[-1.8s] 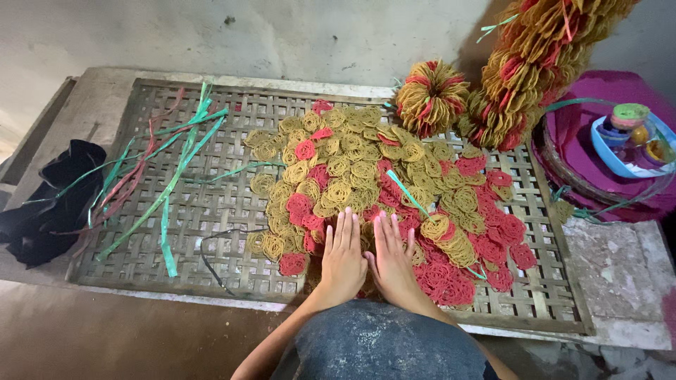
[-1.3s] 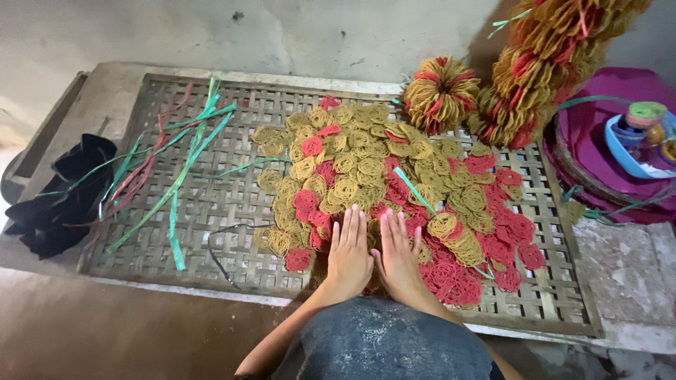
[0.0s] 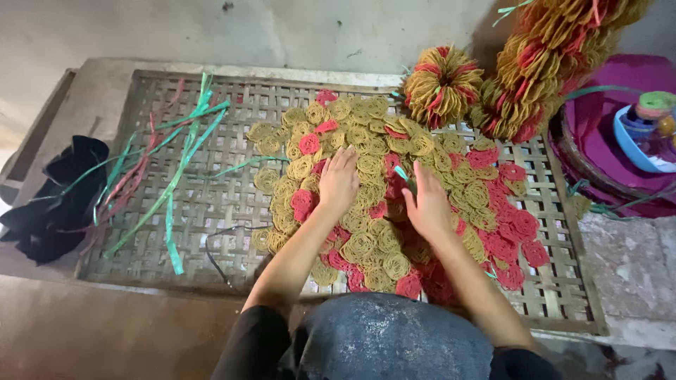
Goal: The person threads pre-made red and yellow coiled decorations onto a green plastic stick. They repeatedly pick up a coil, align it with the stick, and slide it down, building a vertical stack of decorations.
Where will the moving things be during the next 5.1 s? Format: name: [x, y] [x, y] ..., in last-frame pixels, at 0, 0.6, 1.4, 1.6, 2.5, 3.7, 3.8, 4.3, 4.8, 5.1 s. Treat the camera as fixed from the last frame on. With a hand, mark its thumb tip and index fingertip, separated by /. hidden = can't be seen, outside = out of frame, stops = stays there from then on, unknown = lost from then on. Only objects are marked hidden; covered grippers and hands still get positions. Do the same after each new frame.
green plastic stick with threaded coils: [456, 230] [453, 237] stops
yellow coil: hidden [373, 171] [380, 226] [384, 229] [404, 246] [426, 225] [425, 224] hidden hidden hidden
yellow coil: hidden hidden hidden hidden hidden hidden hidden hidden [421, 195] [406, 190]
left hand: [356, 169]/[358, 147] [369, 170]/[372, 172] [373, 226]/[378, 213] [377, 229]/[380, 217] [394, 238]/[400, 230] [379, 187]/[381, 186] [374, 187]/[376, 187] [412, 218]/[410, 214] [411, 216]/[429, 190] [404, 189]/[407, 178]
right hand: [404, 188]/[418, 158] [404, 206]/[402, 199] [388, 235]/[393, 233] [389, 238]/[393, 235] [426, 248]/[428, 239] [430, 254]/[435, 232] [420, 254]/[421, 228] [421, 224]/[421, 217] [460, 218]/[459, 215] [444, 220]/[444, 217]

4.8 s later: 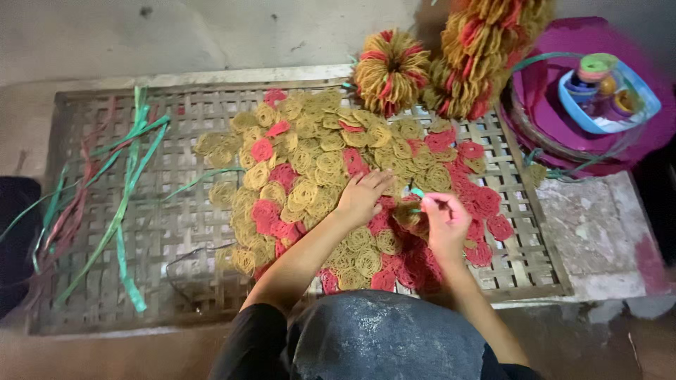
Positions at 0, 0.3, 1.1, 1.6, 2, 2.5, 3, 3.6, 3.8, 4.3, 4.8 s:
yellow coil: [389, 183] [373, 180] [373, 202] [377, 203] [380, 207] [399, 217] hidden hidden hidden hidden hidden
yellow coil: hidden hidden hidden hidden hidden hidden [313, 182] [362, 192] [367, 195] [401, 214] [401, 212]
left hand: [382, 205]/[395, 176] [370, 179]/[373, 168] [366, 201]/[373, 189] [370, 207]/[376, 191] [377, 207]/[382, 199] [387, 197]/[394, 185] [310, 189]/[312, 188] [359, 198]/[367, 185] [365, 202]/[375, 189] [378, 204]/[397, 175] [333, 165]/[334, 142]
right hand: [428, 202]/[427, 198] [413, 205]/[413, 202] [384, 215]/[387, 210] [381, 214]/[386, 209] [387, 214]/[390, 196] [405, 209]/[404, 196] [386, 207]/[386, 203] [380, 205]/[382, 202] [377, 204]/[381, 202] [426, 213]/[414, 204] [413, 203]/[410, 200]

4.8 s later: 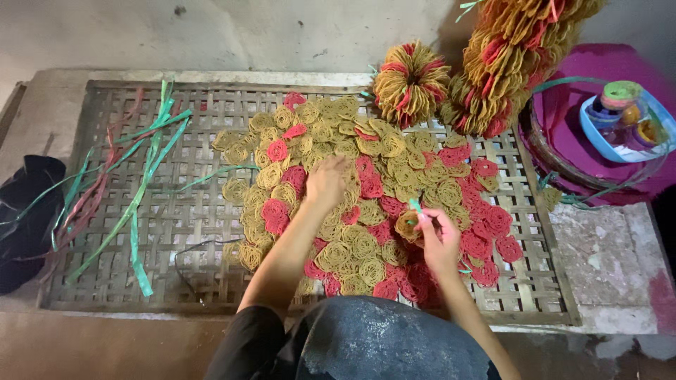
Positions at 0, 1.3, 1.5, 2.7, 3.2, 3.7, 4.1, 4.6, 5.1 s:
green plastic stick with threaded coils: [423, 232] [436, 244] [429, 234] [424, 233] [423, 234] [436, 243] [438, 243] [425, 238] [427, 234]
yellow coil: [338, 166] [393, 210] [414, 222] [410, 224] [408, 225] hidden hidden hidden hidden
yellow coil: hidden hidden hidden hidden [404, 163] [380, 199] [387, 209] [412, 227] [411, 226]
left hand: [345, 171]/[347, 149] [384, 210]/[393, 202] [409, 208]/[419, 200] [367, 174]/[373, 154] [399, 171]/[407, 165] [373, 198]/[380, 191] [379, 207]/[391, 197] [417, 199]/[429, 187] [390, 182]/[394, 175]
right hand: [422, 216]/[419, 213] [396, 215]/[399, 206] [434, 214]/[439, 198] [414, 215]/[411, 210] [421, 216]/[418, 213] [400, 207]/[403, 211] [398, 212]/[402, 213] [420, 208]/[414, 207] [425, 212]/[419, 211]

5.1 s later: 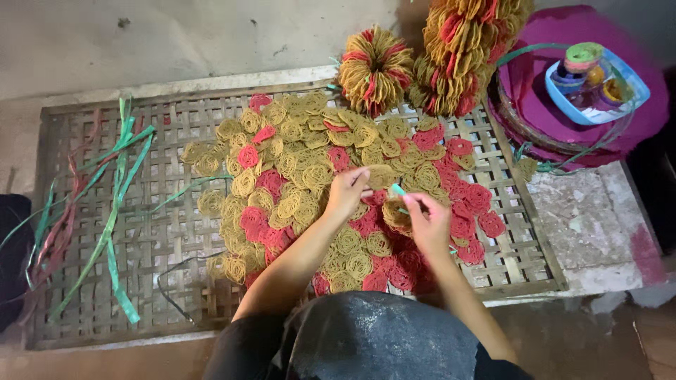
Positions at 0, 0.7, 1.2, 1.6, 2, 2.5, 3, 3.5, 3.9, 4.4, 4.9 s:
green plastic stick with threaded coils: [412, 220] [421, 228] [422, 227] [422, 228] [422, 227] [423, 228] [423, 226] [421, 225] [413, 222] [411, 222] [407, 220]
yellow coil: [380, 176] [374, 184] [375, 188] [373, 189] [373, 192] [372, 199] [375, 195] [378, 197] [385, 199] [386, 205] [389, 210]
left hand: [370, 172]/[374, 164] [361, 190]/[364, 181] [366, 196]/[372, 186] [371, 203]/[370, 185] [368, 205]/[373, 186] [366, 203]/[373, 190] [368, 201]/[372, 186] [373, 194]/[373, 187] [376, 193]/[376, 185] [378, 199]/[374, 195] [381, 192]/[378, 185]
right hand: [408, 198]/[402, 197] [382, 196]/[385, 193] [382, 197]/[385, 198] [379, 197]/[385, 197] [379, 198]/[384, 199] [378, 202]/[382, 201] [386, 200]/[382, 192] [384, 200]/[383, 193] [396, 193]/[393, 196] [393, 194]/[391, 195] [403, 194]/[406, 174]

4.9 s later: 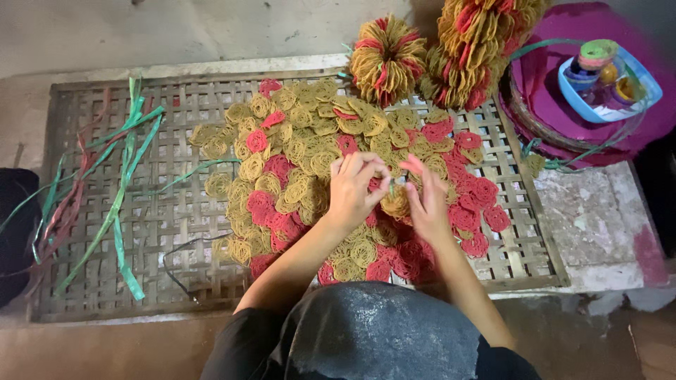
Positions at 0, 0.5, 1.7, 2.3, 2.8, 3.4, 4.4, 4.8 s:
green plastic stick with threaded coils: [412, 211] [414, 210] [418, 216] [410, 205] [423, 219] [424, 220] [423, 218] [419, 215]
red coil: [348, 145] [350, 150] [377, 182] [393, 194] hidden hidden hidden hidden
red coil: hidden [358, 167] [358, 167] [359, 171] [359, 174] [365, 186] [372, 187] [375, 195]
left hand: [388, 183]/[385, 176] [345, 161]/[352, 129] [371, 183]/[384, 174] [371, 175]/[381, 150] [349, 170]/[361, 163] [360, 182]/[372, 172] stops
right hand: [410, 186]/[413, 165] [413, 182]/[406, 179] [385, 187]/[387, 175] [406, 183]/[400, 180] [386, 185]/[387, 184] [378, 192]/[378, 185] [376, 197]/[376, 191] [379, 191]/[380, 178]

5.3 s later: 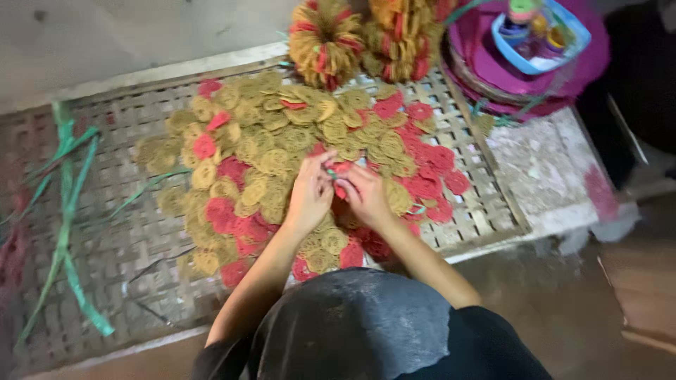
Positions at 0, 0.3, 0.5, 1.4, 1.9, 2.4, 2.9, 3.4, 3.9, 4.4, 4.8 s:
green plastic stick with threaded coils: [380, 193] [376, 199] [356, 209] [386, 182] [434, 185] [443, 185] stops
red coil: [341, 179] [352, 198] [337, 209] [357, 191] hidden hidden hidden hidden hidden hidden hidden
yellow coil: hidden hidden hidden hidden hidden hidden hidden hidden [339, 155] [369, 175] [373, 174]
left hand: [326, 188]/[331, 157] [337, 216]/[339, 195] [327, 205]/[337, 200] [339, 188]/[354, 185] [394, 188]/[395, 189] [209, 129]/[199, 122] [293, 145]/[267, 120] [349, 152]/[350, 142] [354, 160]/[348, 140] [359, 175]/[363, 168] [367, 179]/[371, 165]
right hand: [340, 181]/[337, 176] [318, 213]/[313, 209] [372, 188]/[372, 173] [449, 153]/[448, 154] [417, 172]/[410, 166] [430, 170]/[425, 168] [426, 171]/[420, 170] [418, 171]/[414, 173] [419, 176]/[415, 178] [395, 181]/[394, 177] [396, 178]/[399, 177]

